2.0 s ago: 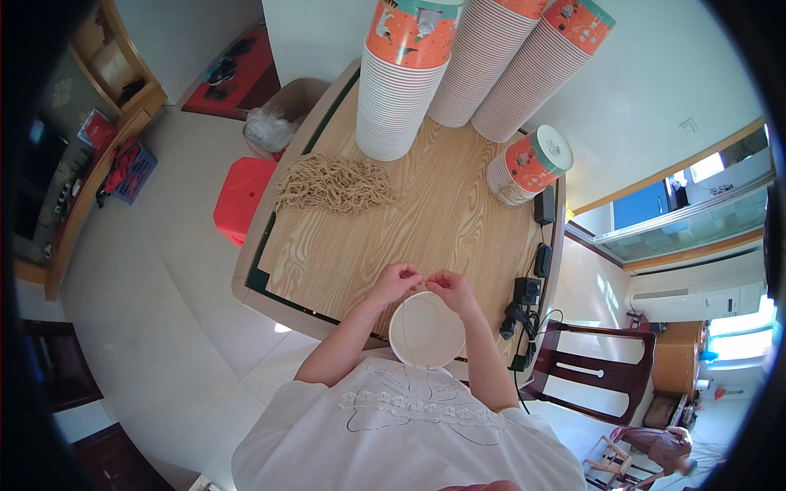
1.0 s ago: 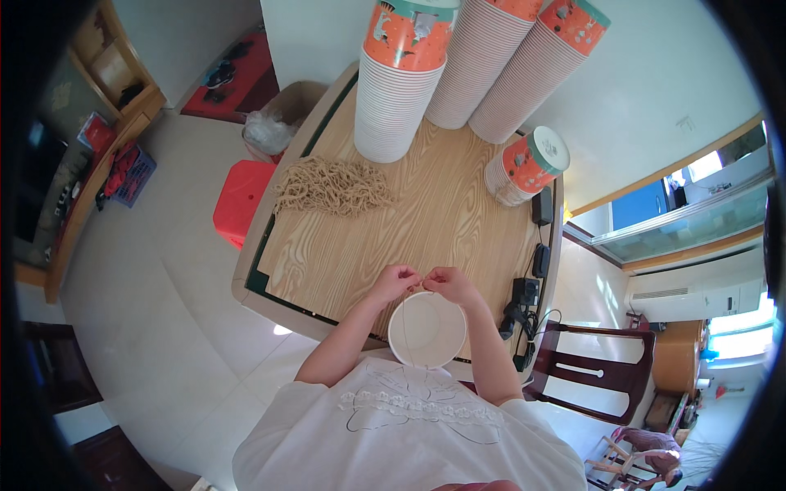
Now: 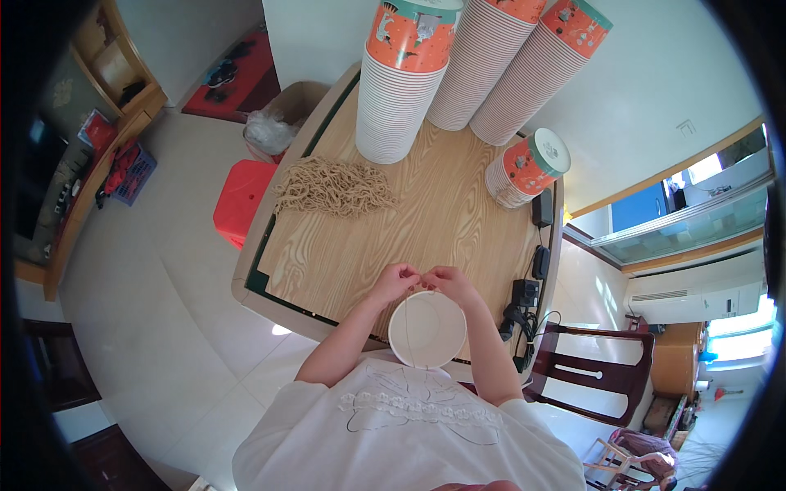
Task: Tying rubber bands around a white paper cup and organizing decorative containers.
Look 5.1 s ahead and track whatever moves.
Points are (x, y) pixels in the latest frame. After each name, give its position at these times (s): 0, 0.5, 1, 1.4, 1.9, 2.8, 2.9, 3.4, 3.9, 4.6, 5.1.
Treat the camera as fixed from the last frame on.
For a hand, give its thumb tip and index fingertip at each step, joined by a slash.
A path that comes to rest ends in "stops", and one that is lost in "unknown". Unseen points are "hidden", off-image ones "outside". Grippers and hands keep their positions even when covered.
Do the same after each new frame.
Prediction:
right hand: (426, 278)/(425, 282) (429, 276)/(426, 280) (424, 277)/(421, 283) (426, 280)/(424, 283) (428, 285)/(428, 290) (426, 285)/(428, 292) (424, 288)/(428, 296) (431, 293)/(431, 299) (436, 303)/(432, 292) stops

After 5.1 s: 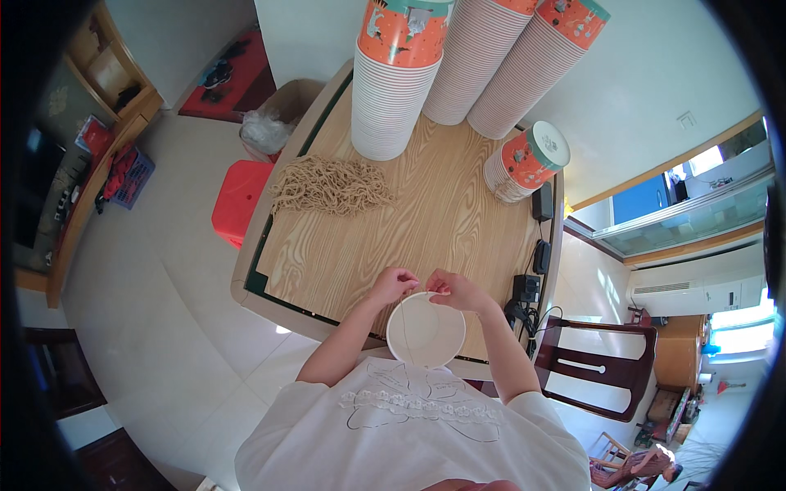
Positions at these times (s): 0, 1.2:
white paper cup: (425, 330) (426, 304)
left hand: (416, 284)/(416, 283) (390, 276)/(387, 274)
right hand: (434, 302)/(432, 291) (444, 265)/(445, 260)

